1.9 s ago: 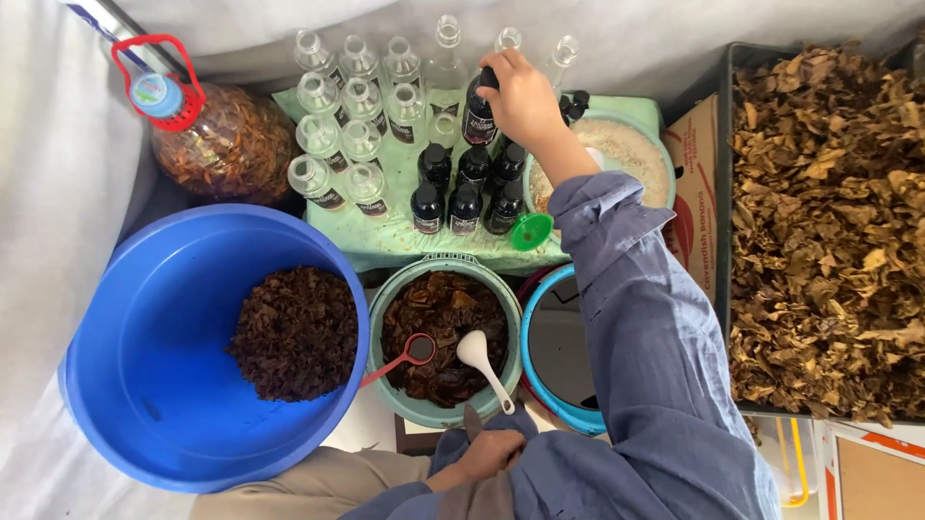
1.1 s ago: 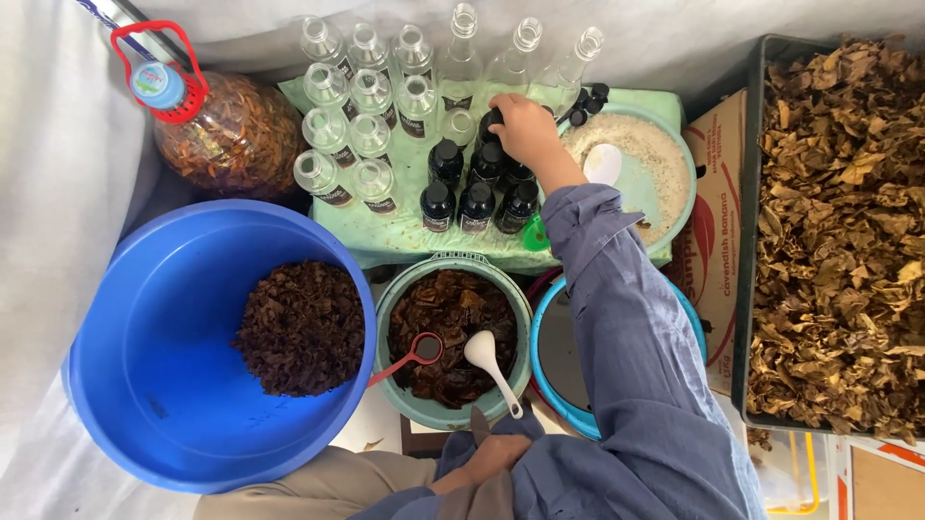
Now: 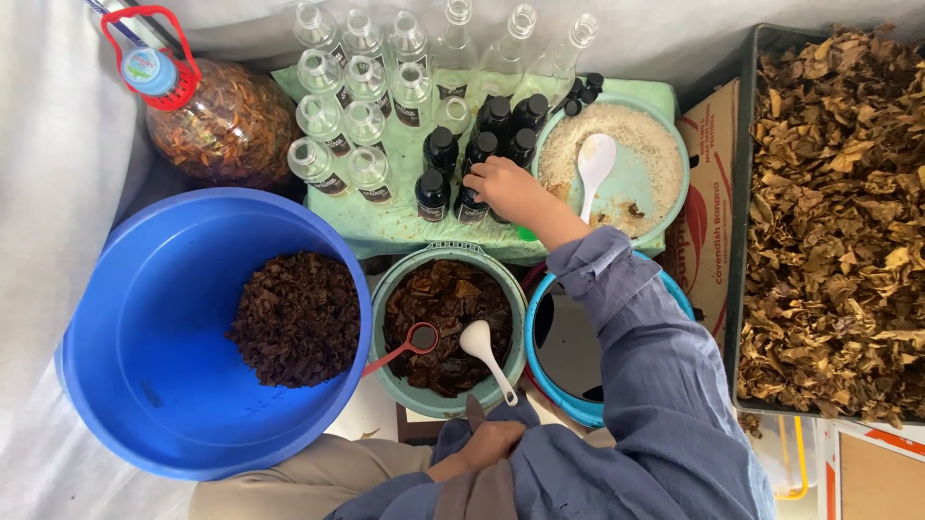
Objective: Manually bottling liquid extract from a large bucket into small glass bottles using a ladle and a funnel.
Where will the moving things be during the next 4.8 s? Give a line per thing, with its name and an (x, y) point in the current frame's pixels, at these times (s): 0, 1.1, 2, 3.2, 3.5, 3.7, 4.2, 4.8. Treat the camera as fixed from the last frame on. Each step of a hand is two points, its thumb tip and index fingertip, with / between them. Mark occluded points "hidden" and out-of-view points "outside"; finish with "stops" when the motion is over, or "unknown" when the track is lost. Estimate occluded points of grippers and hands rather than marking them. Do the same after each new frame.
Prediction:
small clear bottle with black label: (452, 116) (452, 116) (463, 100) (459, 366) (453, 366) (454, 360) (454, 367) (454, 380)
green plastic funnel: (526, 231) (526, 231) (526, 231) (526, 231) (532, 217) (532, 209) (519, 289) (502, 313)
left hand: (520, 445)/(524, 439) (522, 446)/(533, 438) (517, 443)/(522, 436) (481, 370)/(448, 330) (480, 373)/(444, 334) (481, 366)/(446, 331) (487, 370)/(446, 335) (484, 377)/(445, 343)
right hand: (480, 195)/(470, 183) (472, 197)/(467, 171) (475, 100)/(471, 77) (530, 269)/(554, 240) (514, 236)/(553, 185) (514, 224)/(553, 176) (494, 303)/(548, 258) (480, 329)/(523, 277)

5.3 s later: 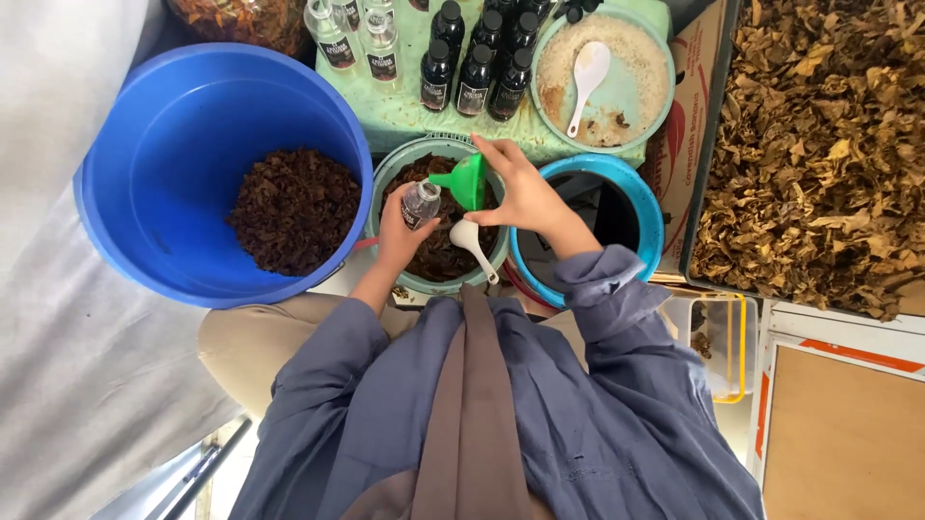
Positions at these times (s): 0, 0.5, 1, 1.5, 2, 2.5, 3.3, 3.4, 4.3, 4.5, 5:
small clear bottle with black label: (419, 205) (441, 197) (448, 191) (476, 194) (455, 203) (454, 221) (451, 216) (452, 216) (449, 215) (452, 216) (457, 217)
green plastic funnel: (464, 182) (457, 169) (455, 153) (504, 150) (471, 161) (465, 187) (464, 179) (464, 180) (454, 177) (462, 180) (474, 186)
white plastic ladle: (471, 246) (471, 246) (471, 246) (471, 246) (468, 240) (461, 250) (480, 257) (480, 257) (545, 238) (553, 236) (563, 234)
left hand: (439, 217)/(413, 183) (462, 210)/(438, 174) (474, 195)/(441, 160) (503, 218)/(470, 163) (477, 220)/(452, 175) (475, 221)/(453, 183) (474, 214)/(452, 181) (474, 213)/(452, 182) (472, 222)/(442, 181) (472, 222)/(446, 180) (476, 224)/(455, 185)
right hand: (466, 221)/(474, 136) (461, 207)/(448, 126) (471, 229)/(509, 140) (461, 216)/(477, 172) (469, 263)/(481, 248) (483, 259)/(485, 256) (512, 267)/(514, 265) (513, 268)/(515, 267) (562, 261)/(561, 257) (573, 263)/(570, 258) (594, 261)/(590, 256)

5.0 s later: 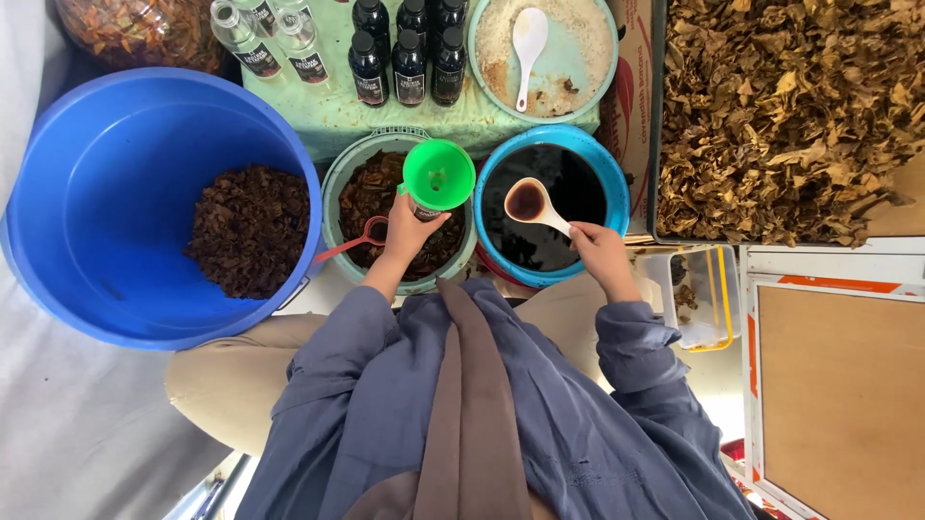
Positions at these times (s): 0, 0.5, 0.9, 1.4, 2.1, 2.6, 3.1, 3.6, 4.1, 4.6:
green plastic funnel: (438, 175) (457, 174) (448, 181) (445, 177) (445, 179) (448, 163) (447, 162) (439, 162) stops
white plastic ladle: (538, 209) (536, 173) (478, 167) (472, 165) (463, 169) (458, 164) (460, 162) (527, 149) (530, 210) (528, 216)
left hand: (447, 214)/(418, 176) (460, 216)/(433, 184) (463, 208)/(437, 176) (463, 206)/(433, 174) (461, 204)/(433, 171) (461, 200)/(433, 166) (458, 199)/(429, 161) (454, 204)/(421, 165) (455, 209)/(419, 172) (456, 210)/(423, 175)
right hand: (573, 231)/(568, 227) (587, 195)/(581, 185) (528, 179)/(531, 167) (519, 179)/(520, 170) (513, 185)/(509, 174) (514, 183)/(509, 178) (522, 181)/(516, 183) (553, 193)/(557, 178) (548, 232)/(548, 229) (548, 235)/(551, 231)

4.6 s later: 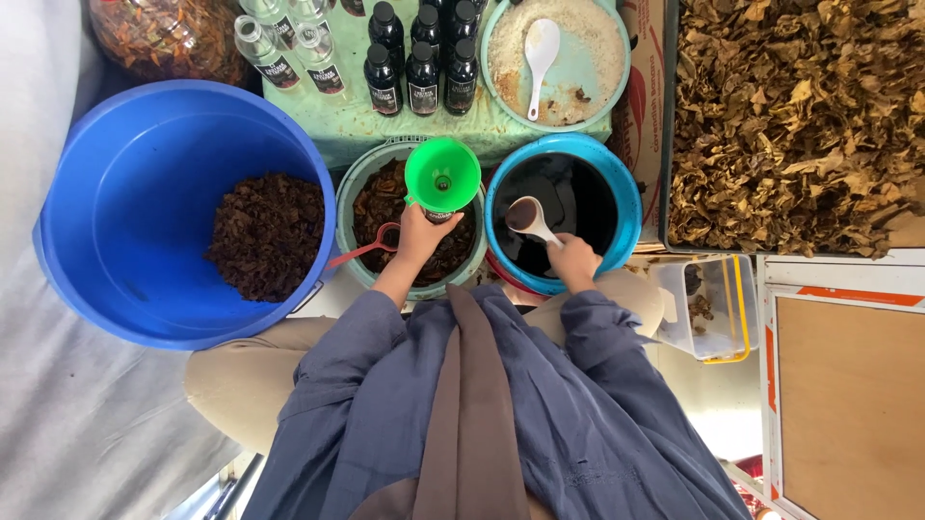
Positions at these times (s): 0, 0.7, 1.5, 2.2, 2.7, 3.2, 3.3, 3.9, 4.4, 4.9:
white plastic ladle: (532, 222) (557, 210) (489, 170) (465, 177) (462, 176) (459, 168) (458, 164) (451, 180) (531, 196) (522, 213)
right hand: (552, 242)/(555, 238) (579, 240)/(583, 234) (534, 191)/(538, 180) (502, 194)/(504, 182) (503, 196)/(501, 183) (509, 190)/(502, 183) (511, 188)/(503, 181) (506, 208)/(498, 201) (550, 224)/(552, 214) (544, 233)/(542, 229)

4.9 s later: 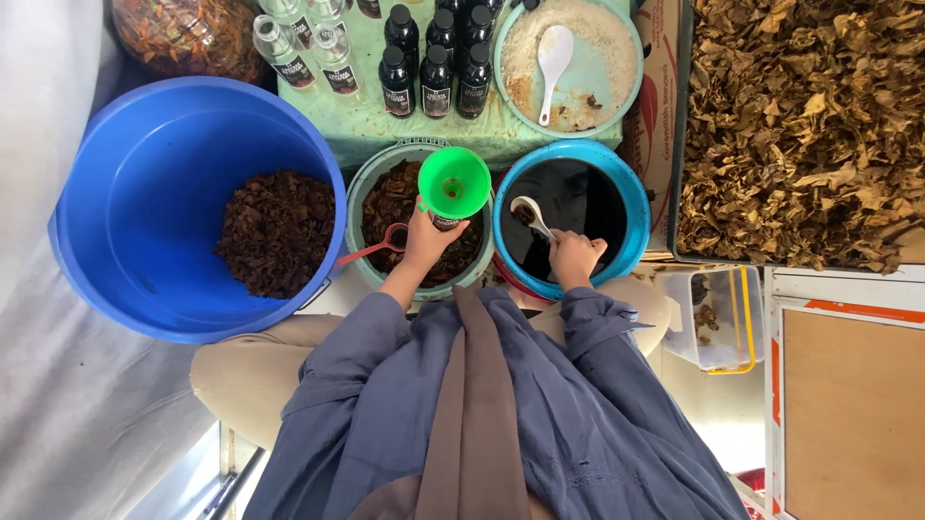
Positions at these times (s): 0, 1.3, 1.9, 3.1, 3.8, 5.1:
white plastic ladle: (532, 217) (566, 192) (494, 173) (474, 171) (475, 174) (539, 214)
right hand: (553, 237)/(551, 234) (596, 222)/(601, 211) (537, 190)/(535, 182) (520, 191)/(513, 182) (525, 192)/(515, 186) (558, 238)/(558, 237)

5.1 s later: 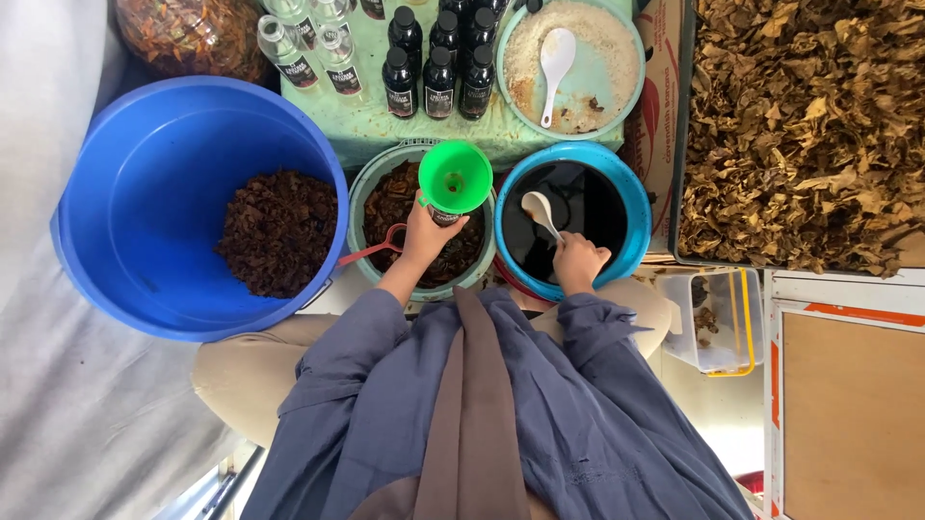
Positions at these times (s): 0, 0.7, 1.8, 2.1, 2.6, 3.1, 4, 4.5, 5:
white plastic ladle: (542, 215) (555, 218) (559, 177) (541, 159) (494, 160) (487, 162) (484, 163) (475, 174) (539, 183)
right hand: (561, 239)/(561, 239) (578, 243)/(579, 238) (601, 203)/(603, 193) (591, 178)/(589, 167) (549, 179)/(545, 167) (537, 182)/(533, 171) (536, 184)/(529, 177) (537, 197)/(529, 199) (562, 215)/(564, 209)

